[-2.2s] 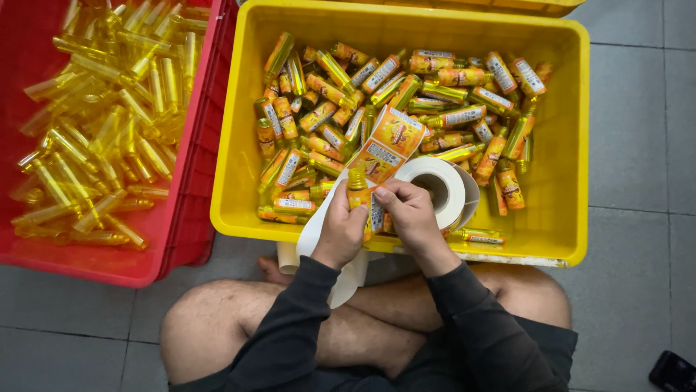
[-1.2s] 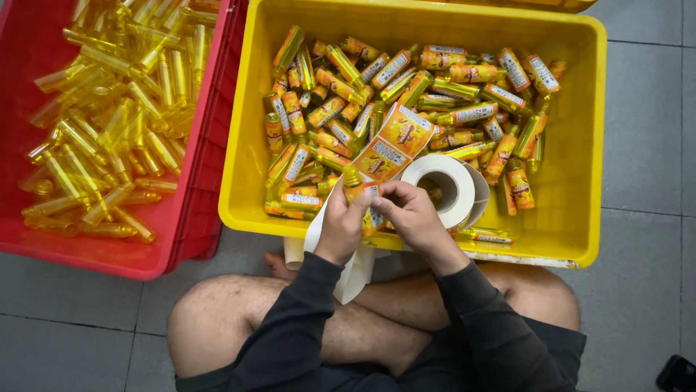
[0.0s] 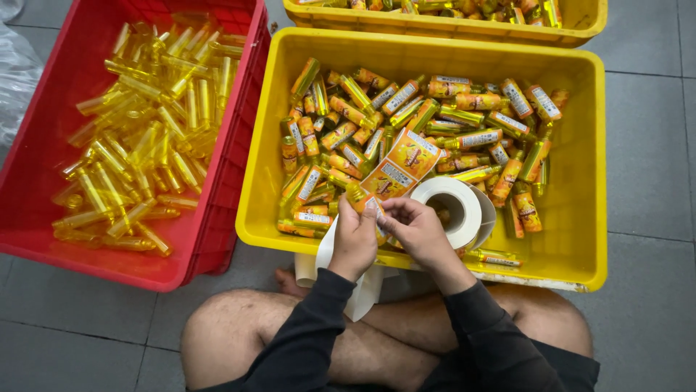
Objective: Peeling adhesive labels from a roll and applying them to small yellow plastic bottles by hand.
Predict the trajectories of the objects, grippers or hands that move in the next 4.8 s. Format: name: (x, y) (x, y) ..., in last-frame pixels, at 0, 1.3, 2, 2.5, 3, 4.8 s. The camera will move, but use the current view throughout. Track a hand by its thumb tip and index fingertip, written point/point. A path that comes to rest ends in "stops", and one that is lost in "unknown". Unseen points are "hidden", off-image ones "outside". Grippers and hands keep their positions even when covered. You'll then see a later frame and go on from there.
small yellow bottle with orange label: (367, 209) (362, 203) (406, 164) hidden hidden hidden
roll's strip of orange labels on white backing: (382, 185) (382, 185) (377, 210) (389, 217) (386, 270) outside
orange adhesive label: (388, 181) (388, 181) (392, 190) (401, 183) (392, 233) outside
left hand: (370, 206)/(362, 191) (385, 211)/(363, 185) (351, 207)/(325, 181) (362, 246)/(349, 221) (372, 339)/(338, 271) outside
right hand: (377, 221)/(379, 205) (385, 216)/(385, 206) (429, 185)/(422, 178) (402, 217)/(408, 204) (426, 222)/(446, 200) (534, 172)/(526, 162)

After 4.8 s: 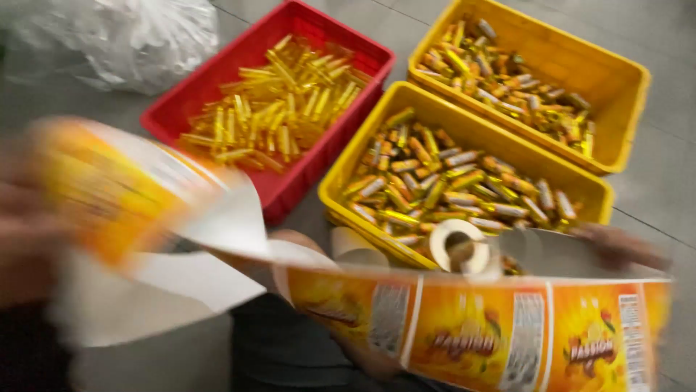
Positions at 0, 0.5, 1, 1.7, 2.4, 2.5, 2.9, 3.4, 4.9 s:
roll's strip of orange labels on white backing: (364, 305) (410, 192) (423, 211) (433, 179) (416, 189) (419, 191) (419, 199) (416, 202) (405, 204)
orange adhesive label: (120, 196) (358, 186) (334, 172) (440, 197) (421, 201) (423, 201) (422, 196) (422, 199) (411, 203)
left hand: (189, 259)/(193, 211) (326, 198)/(342, 161) (328, 181)/(326, 165) (418, 216)/(416, 209) (414, 214)/(411, 208) (409, 214)/(412, 208) (407, 210)/(407, 207) (406, 210)/(413, 202) (409, 206)/(409, 206)

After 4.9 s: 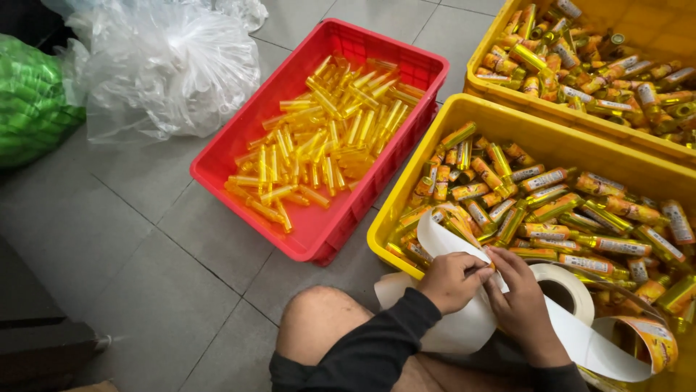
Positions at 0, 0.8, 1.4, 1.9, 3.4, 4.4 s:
roll's strip of orange labels on white backing: (478, 267) (482, 270) (482, 278) (487, 287) (501, 308) (501, 308)
orange adhesive label: (486, 265) (484, 260) (471, 265) (477, 270) (352, 198) (340, 201)
left hand: (486, 273)/(484, 269) (473, 282)/(487, 274) (462, 287)/(484, 280) (462, 295)/(484, 280) (302, 198)/(293, 175) (310, 189)/(312, 192)
right hand: (486, 281)/(487, 252) (486, 281)/(487, 258) (487, 284)/(478, 268) (489, 283)/(476, 275) (364, 197)/(362, 198) (352, 203)/(351, 201)

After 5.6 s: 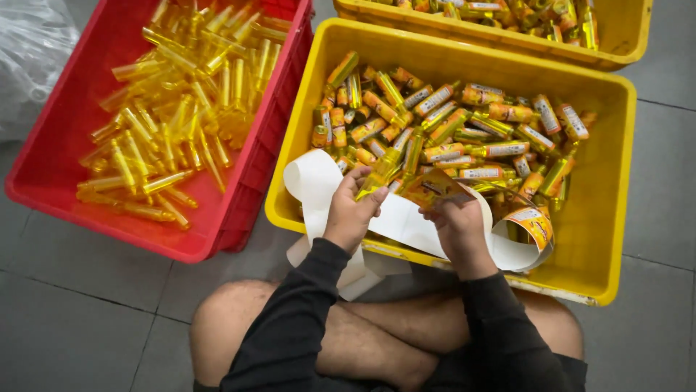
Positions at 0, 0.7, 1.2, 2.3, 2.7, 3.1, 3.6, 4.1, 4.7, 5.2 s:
orange adhesive label: (435, 189) (416, 193) (418, 198) (423, 195) (428, 195) (429, 191) (420, 198) (413, 200) stops
small yellow plastic bottle: (378, 175) (367, 177) (359, 180) (367, 184) (364, 188) (366, 183) (384, 180) (387, 183) (388, 187) (388, 189)
left hand: (383, 188)/(369, 172) (378, 185)/(361, 168) (377, 198)/(359, 164) (381, 198)/(377, 179) (386, 199)/(376, 183) (376, 206)/(370, 173) (377, 184)/(383, 166) (379, 182)/(383, 168) (378, 188)/(383, 172) (407, 212)/(402, 183)
right hand: (436, 208)/(437, 188) (429, 197)/(427, 186) (421, 202)/(426, 194) (422, 201)/(420, 187) (426, 195)/(424, 187) (429, 188)/(430, 183) (422, 196)/(417, 188) (410, 195)/(409, 193) (409, 195)/(406, 194) (416, 194)/(407, 196)

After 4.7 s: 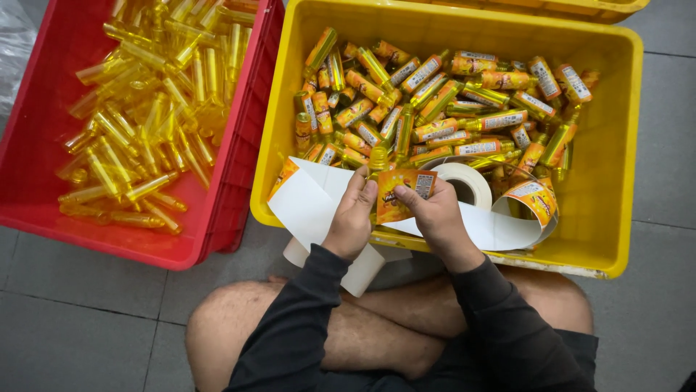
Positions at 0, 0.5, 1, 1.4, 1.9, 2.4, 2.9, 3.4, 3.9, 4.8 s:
orange adhesive label: (405, 194) (400, 194) (394, 198) (392, 199) (391, 197) (395, 194) (398, 192) (395, 193) (394, 191) (389, 193)
left hand: (366, 183)/(372, 163) (398, 211)/(393, 177) (366, 178)/(389, 169) (363, 182)/(381, 176) (382, 195)/(384, 174) (399, 216)/(388, 175) (403, 216)/(395, 176) (393, 203)/(390, 172) (394, 213)/(380, 171) (385, 205)/(383, 191)
right hand: (401, 189)/(398, 186) (409, 186)/(400, 189) (400, 187)/(393, 194) (393, 193)/(391, 199) (394, 190)/(390, 196) (400, 190)/(392, 196) (401, 189)/(396, 194) (401, 189)/(393, 191) (399, 187)/(393, 192) (390, 196)/(385, 205)

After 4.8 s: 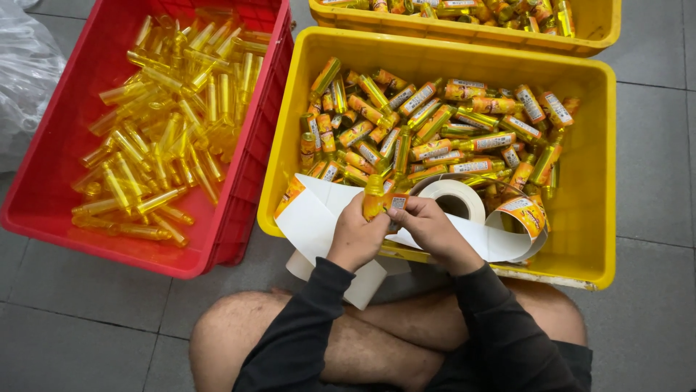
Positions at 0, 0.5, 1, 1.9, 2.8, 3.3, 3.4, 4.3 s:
orange adhesive label: (387, 207) (385, 207) (384, 206) (383, 210) (378, 210) (371, 212) (374, 211) (381, 206)
left hand: (384, 217)/(381, 205) (391, 225)/(386, 202) (392, 228)/(382, 201) (380, 208)/(377, 202) (389, 205)/(376, 199) (385, 209)/(377, 205) (381, 213)/(372, 197) (383, 232)/(387, 194)
right hand: (388, 210)/(383, 219) (392, 210)/(385, 219) (392, 209)/(387, 217) (391, 210)/(384, 218) (381, 216)/(375, 222) (376, 220)/(374, 228) (376, 220)/(374, 226) (386, 211)/(383, 211)

